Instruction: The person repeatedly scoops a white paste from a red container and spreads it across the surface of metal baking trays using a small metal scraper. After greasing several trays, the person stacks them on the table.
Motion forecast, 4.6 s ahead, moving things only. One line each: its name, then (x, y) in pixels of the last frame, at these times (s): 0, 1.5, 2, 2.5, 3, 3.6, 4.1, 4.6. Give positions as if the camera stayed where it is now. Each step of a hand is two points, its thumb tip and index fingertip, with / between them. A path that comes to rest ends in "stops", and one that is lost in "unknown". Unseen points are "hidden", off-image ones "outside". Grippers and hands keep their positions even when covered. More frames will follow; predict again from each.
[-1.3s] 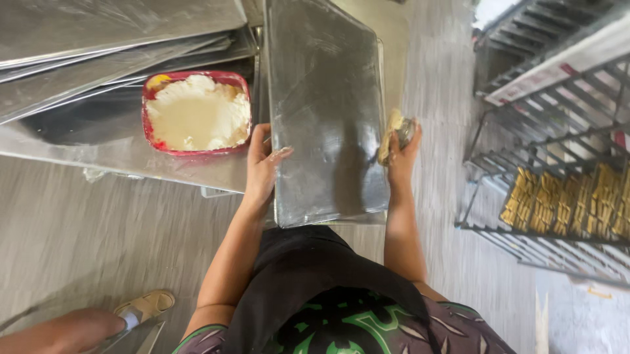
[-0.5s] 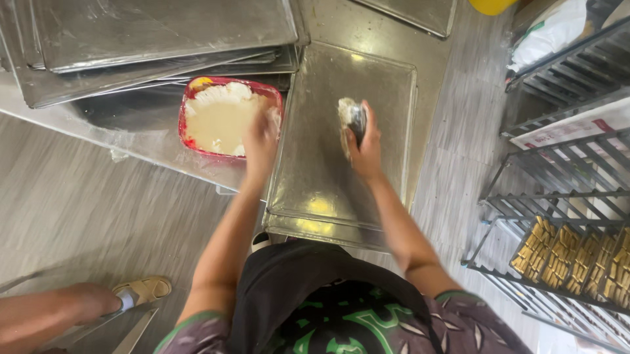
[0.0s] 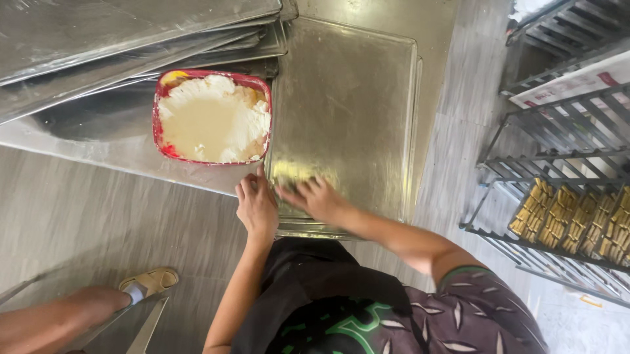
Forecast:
small metal scraper: (288, 187) (291, 195) (290, 122) (305, 151) (315, 129) (350, 173) (434, 181) (427, 137)
metal baking tray: (343, 126) (343, 126) (343, 126) (343, 126) (343, 126) (343, 126) (372, 125) (294, 63)
left hand: (267, 184)/(260, 167) (272, 183)/(268, 164) (272, 180)/(269, 159) (280, 177)/(279, 155) (288, 177)/(286, 157) (290, 173)/(283, 175) (336, 188)/(333, 186) (282, 148)/(278, 128)
right hand: (299, 188)/(279, 177) (302, 158)/(286, 147) (294, 109)/(293, 82) (325, 154)/(322, 133) (329, 128)/(337, 109) (353, 187)/(365, 165) (427, 178)/(451, 167) (413, 147)/(464, 117)

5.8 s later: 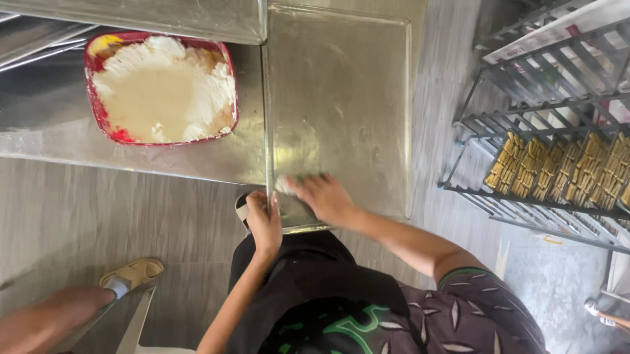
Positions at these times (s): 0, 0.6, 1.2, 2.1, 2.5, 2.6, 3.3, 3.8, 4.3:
red container of white paste: (161, 89) (161, 89) (161, 89) (161, 89) (161, 89) (161, 89) (134, 115) (344, 144) (364, 123)
small metal scraper: (288, 186) (284, 112) (282, 162) (358, 147) (107, 68) (112, 75) (149, 119) (339, 147) (359, 125)
metal baking tray: (339, 116) (348, 113) (344, 114) (321, 129) (238, 134) stops
left hand: (271, 193)/(262, 193) (262, 182)/(262, 189) (254, 170)/(266, 169) (261, 175)/(257, 177) (126, 128)/(124, 133) (122, 111)/(122, 121) (135, 158)/(133, 163) (304, 170)/(298, 173) (334, 151)/(329, 140)
right hand: (297, 186)/(281, 167) (306, 103)/(311, 86) (307, 156)/(307, 138) (352, 145)/(378, 121) (140, 74)/(104, 43) (140, 80)/(117, 57) (201, 146)/(218, 120) (370, 192)/(369, 166) (393, 151)/(385, 140)

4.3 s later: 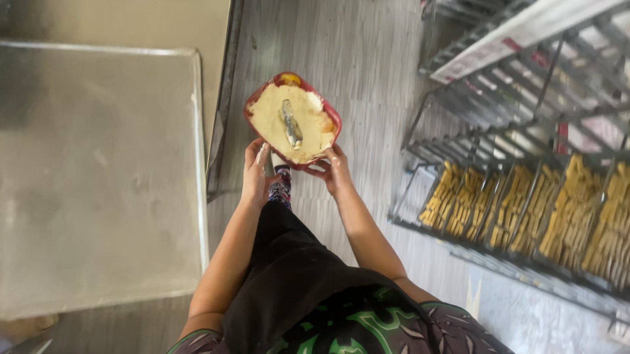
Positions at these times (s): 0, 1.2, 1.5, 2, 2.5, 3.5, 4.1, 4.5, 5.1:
red container of white paste: (292, 120) (242, 3) outside outside hidden hidden hidden hidden hidden
small metal scraper: (291, 124) outside hidden hidden hidden hidden hidden hidden hidden
metal baking tray: (93, 177) (93, 177) (93, 177) (93, 177) (93, 177) (93, 177) (33, 201) (43, 214) (64, 31)
left hand: (265, 146)/(264, 139) (242, 42)/(230, 45) (236, 54)/(231, 56) outside outside outside (28, 274)/(46, 281) (35, 304)/(49, 309) outside
right hand: (324, 148)/(321, 142) outside outside outside outside (2, 56)/outside (107, 102)/(109, 66) (148, 115)/(151, 83) outside

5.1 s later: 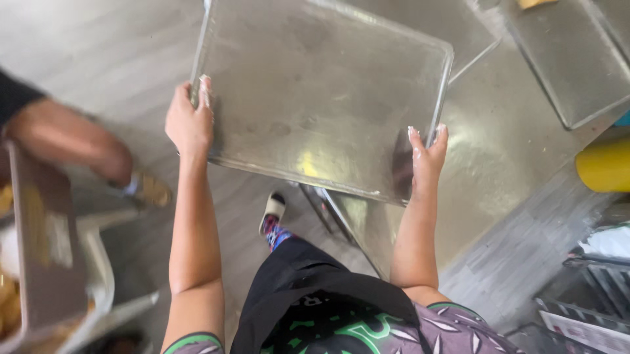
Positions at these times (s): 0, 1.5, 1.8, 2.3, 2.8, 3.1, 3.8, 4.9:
metal baking tray: (317, 96) (389, 119) (391, 122) (365, 140) (362, 148) (364, 139) (365, 147) (377, 154)
stack of metal baking trays: (453, 34) (411, 98) (410, 102) (383, 123) (376, 130) (381, 126) (379, 137) (390, 149)
left hand: (205, 82)/(189, 86) outside outside (465, 39)/(437, 40) (447, 63)/(414, 59) (437, 68)/(401, 63) (436, 78)/(405, 70) (431, 72)/(393, 68)
right hand: (411, 132)/(437, 124) (503, 153)/(490, 173) (506, 151)/(503, 171) (478, 68)/(472, 77) (460, 77)/(457, 109) (453, 81)/(452, 115) (456, 105)/(455, 135) (456, 102)/(459, 124)

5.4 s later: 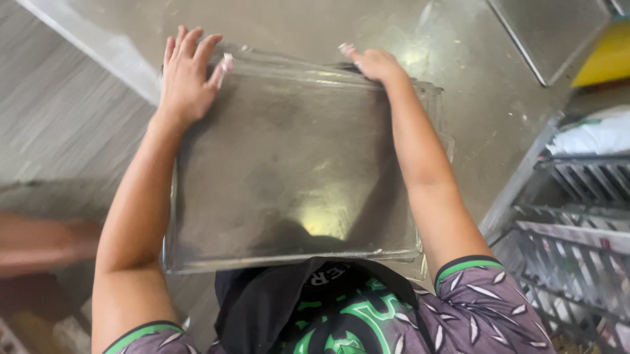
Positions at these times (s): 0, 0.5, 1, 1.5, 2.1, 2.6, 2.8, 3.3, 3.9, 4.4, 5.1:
metal baking tray: (293, 169) (303, 163) (314, 166) (321, 154) (328, 130) (357, 99) (371, 93) (365, 106) (371, 153) (356, 174) (375, 158)
stack of metal baking trays: (299, 165) (307, 157) (315, 159) (311, 149) (314, 130) (333, 113) (337, 113) (339, 115) (366, 157) (358, 174) (376, 159)
left hand: (232, 63)/(220, 40) (170, 188)/(195, 185) (205, 180)/(229, 179) (226, 178)/(200, 168) (276, 206)/(245, 201) (321, 214)/(303, 192) (270, 185)/(256, 171) (221, 92)/(210, 88) (289, 113)/(281, 99) (333, 57)/(312, 53) (393, 30)/(374, 0)
right hand: (344, 48)/(361, 69) (216, 48)/(244, 61) (207, 70)/(228, 61) (192, 73)/(205, 52) (182, 99)/(216, 87) (207, 113)/(220, 98) (289, 104)/(285, 78) (436, 176)/(424, 169) (406, 249)/(415, 236) (489, 185)/(472, 176) (496, 141)/(508, 151)

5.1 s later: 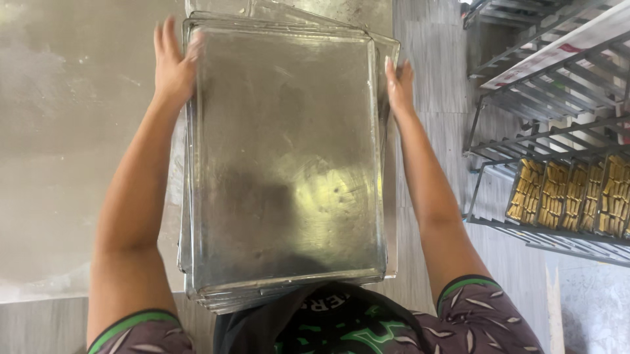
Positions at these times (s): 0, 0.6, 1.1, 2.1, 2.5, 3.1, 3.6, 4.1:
metal baking tray: (285, 155) (303, 168) (297, 170) (296, 174) (293, 155) (295, 154) (306, 134) (327, 132)
stack of metal baking trays: (287, 155) (301, 165) (296, 165) (298, 175) (292, 159) (292, 156) (303, 140) (323, 139)
left hand: (202, 35)/(168, 15) (307, 14)/(285, 27) (283, 13)/(255, 34) (274, 27)/(245, 48) (161, 62)/(173, 49) (190, 65)/(197, 57) (181, 202)/(204, 183) (215, 189)/(229, 172)
right hand: (388, 61)/(410, 59) (383, 52)/(400, 54) (306, 34)/(317, 47) (343, 36)/(359, 65) (441, 79)/(419, 70) (399, 86)/(372, 79) (418, 195)/(395, 179) (427, 218)/(407, 198)

